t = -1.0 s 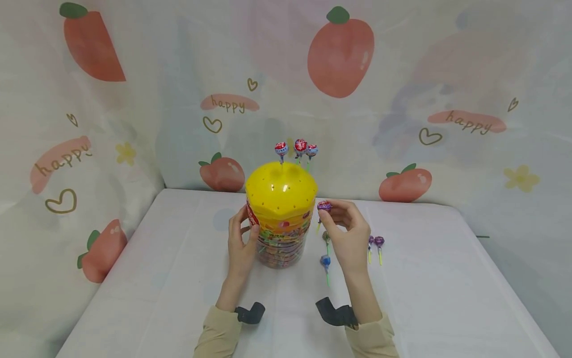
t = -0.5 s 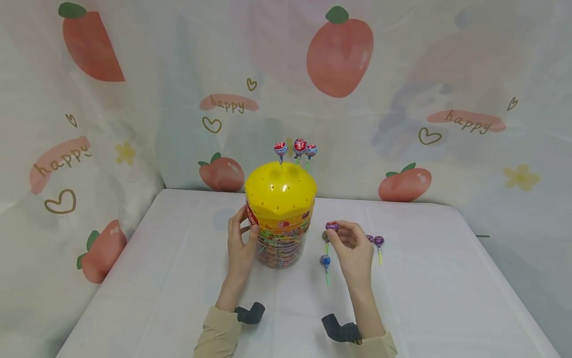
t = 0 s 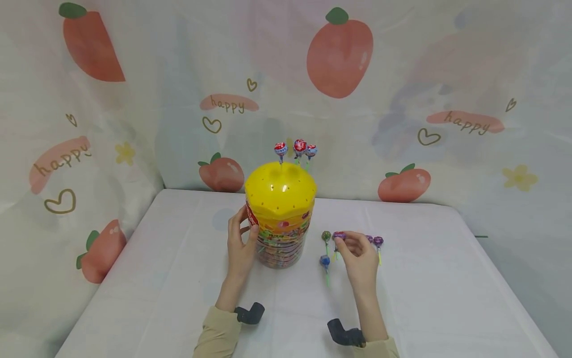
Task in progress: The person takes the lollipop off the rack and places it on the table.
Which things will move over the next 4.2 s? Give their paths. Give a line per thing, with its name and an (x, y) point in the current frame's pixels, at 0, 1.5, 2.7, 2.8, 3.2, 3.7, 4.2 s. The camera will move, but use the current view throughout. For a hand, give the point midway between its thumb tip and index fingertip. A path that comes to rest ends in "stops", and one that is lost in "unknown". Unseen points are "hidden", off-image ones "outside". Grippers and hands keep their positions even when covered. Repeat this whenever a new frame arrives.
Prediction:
purple lollipop with yellow stick: (339, 237) (338, 258) stops
right hand: (349, 235) (349, 257) (352, 250) (352, 246) (347, 224) (342, 190) (330, 165)

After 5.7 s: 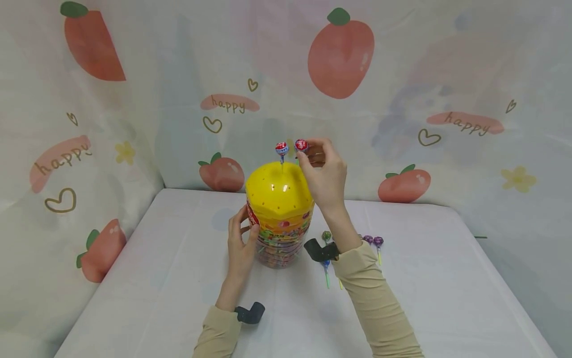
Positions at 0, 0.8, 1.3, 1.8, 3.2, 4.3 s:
red and blue lollipop with yellow stick: (301, 145) (314, 143) (325, 160) (337, 192) (345, 238) (350, 257)
right hand: (312, 149) (323, 145) (335, 162) (348, 192) (356, 238) (360, 255)

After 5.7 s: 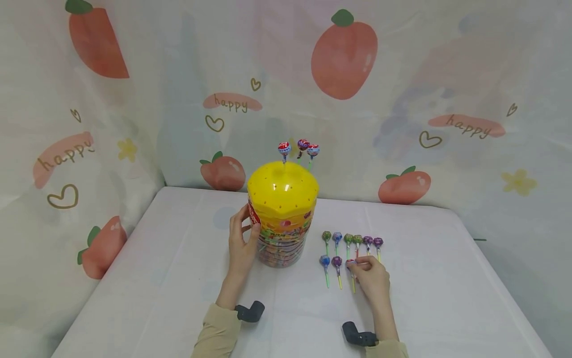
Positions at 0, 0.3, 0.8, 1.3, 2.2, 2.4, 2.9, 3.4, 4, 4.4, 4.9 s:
right hand: (364, 262) (367, 258) (371, 248) (363, 237) (346, 188) (341, 179) (334, 159) (325, 151) (322, 150) (323, 150) (328, 143)

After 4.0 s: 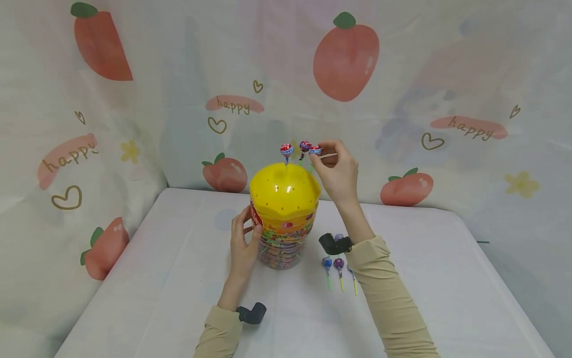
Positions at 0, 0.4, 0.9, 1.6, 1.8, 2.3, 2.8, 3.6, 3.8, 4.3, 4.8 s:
red and blue lollipop with green stick: (315, 150) (314, 150) (320, 143) (335, 167) (339, 179) (344, 207) (352, 227) (369, 243) (370, 251) (369, 258) (365, 263)
right hand: (325, 151) (325, 151) (330, 144) (345, 166) (348, 178) (353, 205) (361, 225) (379, 242) (380, 247) (379, 256) (376, 262)

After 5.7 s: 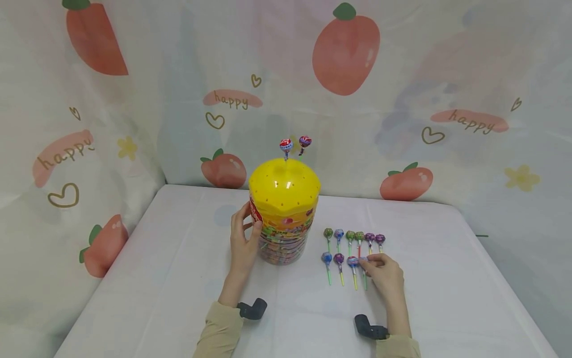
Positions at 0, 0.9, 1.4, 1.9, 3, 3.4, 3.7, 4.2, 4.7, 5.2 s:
red and blue lollipop with yellow stick: (286, 145) (286, 145) (286, 145) (286, 145) (286, 146) (286, 144) (286, 144) (298, 137) (328, 157) (350, 188)
right hand: (375, 260) (382, 245) (377, 214) (356, 178) (300, 147) (295, 146) (296, 146) (308, 139) (338, 158) (359, 188)

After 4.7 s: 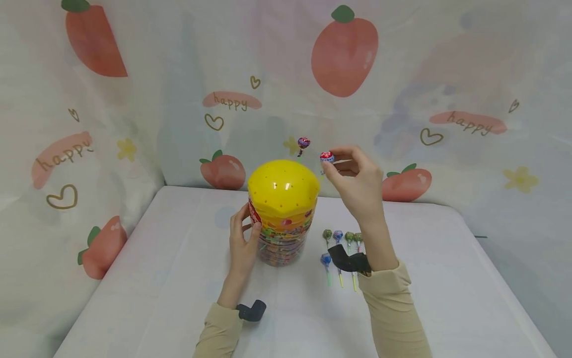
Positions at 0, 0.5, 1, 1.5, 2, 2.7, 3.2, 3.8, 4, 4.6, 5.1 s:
red and blue lollipop with yellow stick: (327, 158) (348, 190) (359, 219) (366, 238) (373, 248) (375, 261) (374, 263) stops
right hand: (336, 159) (357, 189) (368, 217) (375, 236) (382, 247) (386, 260) (385, 263) (389, 261) (390, 257) (380, 241) (370, 212)

